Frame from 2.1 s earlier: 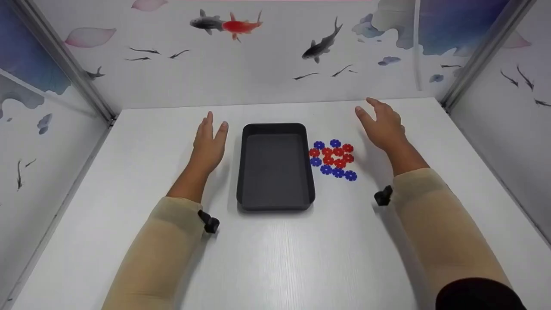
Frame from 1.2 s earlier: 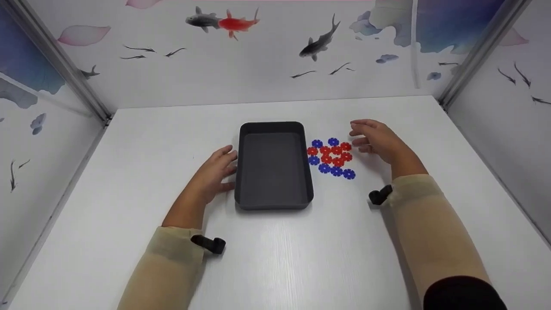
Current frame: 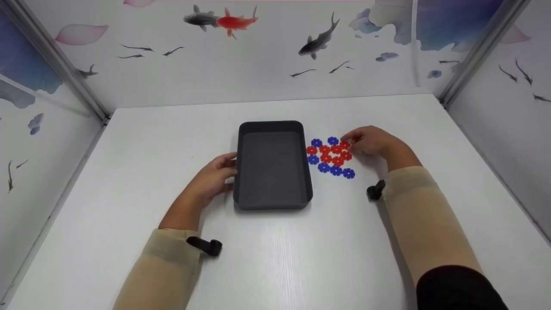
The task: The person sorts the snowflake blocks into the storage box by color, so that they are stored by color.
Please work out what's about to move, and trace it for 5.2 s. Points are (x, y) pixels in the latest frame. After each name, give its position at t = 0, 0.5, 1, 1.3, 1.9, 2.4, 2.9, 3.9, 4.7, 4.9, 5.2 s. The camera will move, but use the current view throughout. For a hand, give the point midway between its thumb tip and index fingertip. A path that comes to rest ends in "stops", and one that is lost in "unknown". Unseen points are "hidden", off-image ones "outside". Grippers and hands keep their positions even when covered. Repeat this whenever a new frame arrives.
red snowflake block: (345, 146) (346, 144) (348, 145) (349, 143) (327, 125) (279, 126) (251, 128) (249, 138) stops
right hand: (350, 147) (350, 147) (352, 147) (353, 142) (330, 123) (285, 123) (257, 126) (260, 133) (287, 110) (304, 111) (326, 117)

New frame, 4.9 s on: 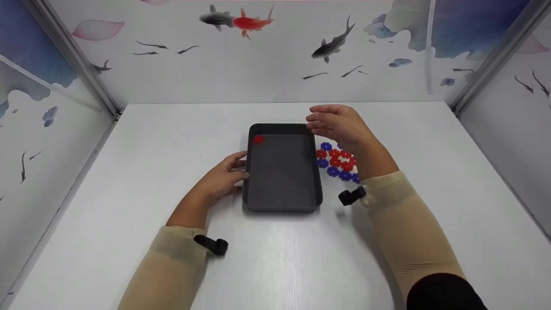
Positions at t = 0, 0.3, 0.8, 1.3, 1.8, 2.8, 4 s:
red snowflake block: (354, 161) (354, 161) (354, 161) (354, 161) (355, 160) (357, 161) (325, 133)
right hand: (316, 114) (338, 121) (356, 138) (360, 153) (357, 158) (359, 161) (328, 132)

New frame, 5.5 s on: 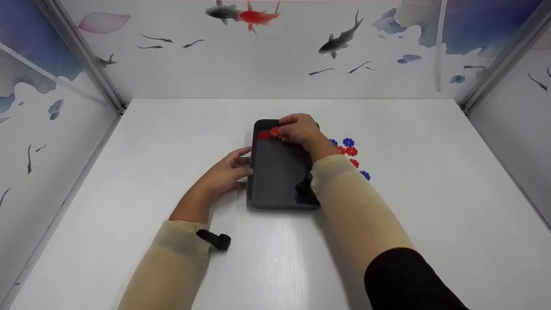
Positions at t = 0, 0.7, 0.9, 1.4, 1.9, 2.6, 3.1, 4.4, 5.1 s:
right hand: (282, 129) (284, 130) (283, 130) (285, 125) (289, 106) (339, 121) (354, 134) (356, 150) (354, 139)

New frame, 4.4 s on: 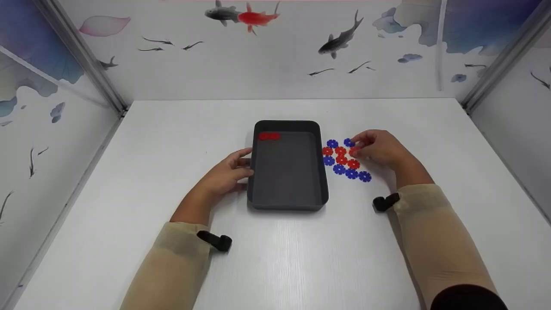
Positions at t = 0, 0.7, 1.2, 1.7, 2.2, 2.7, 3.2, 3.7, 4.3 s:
red snowflake block: (354, 152) (353, 141) (327, 135) (294, 119) (285, 128) (286, 134) stops
right hand: (356, 151) (354, 139) (331, 130) (299, 116) (292, 122) (294, 130) (296, 128) (298, 120) (324, 119)

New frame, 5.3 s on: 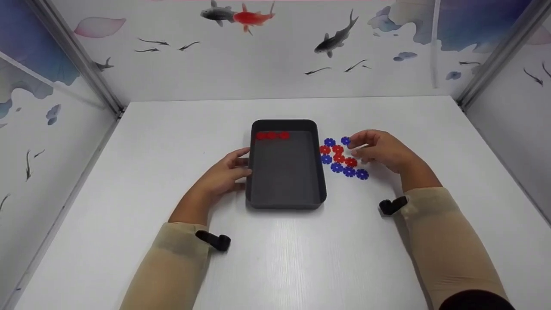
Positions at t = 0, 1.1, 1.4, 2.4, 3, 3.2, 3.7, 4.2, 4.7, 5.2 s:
red snowflake block: (351, 162) (353, 160) (351, 158) (322, 134) (299, 123) (297, 128) (295, 133) stops
right hand: (353, 149) (353, 158) (354, 153) (328, 127) (306, 115) (303, 120) (303, 126) (302, 126) (301, 121) (316, 112)

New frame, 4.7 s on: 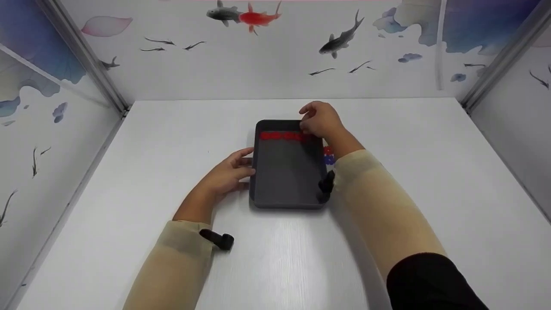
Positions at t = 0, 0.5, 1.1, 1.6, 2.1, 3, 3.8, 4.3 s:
red snowflake block: (341, 150) (341, 150) (341, 150) (341, 150) (341, 150) (342, 150) (342, 141) (317, 132)
right hand: (305, 121) (320, 113) (346, 127) (348, 140) (345, 148) (344, 149) (345, 137) (319, 130)

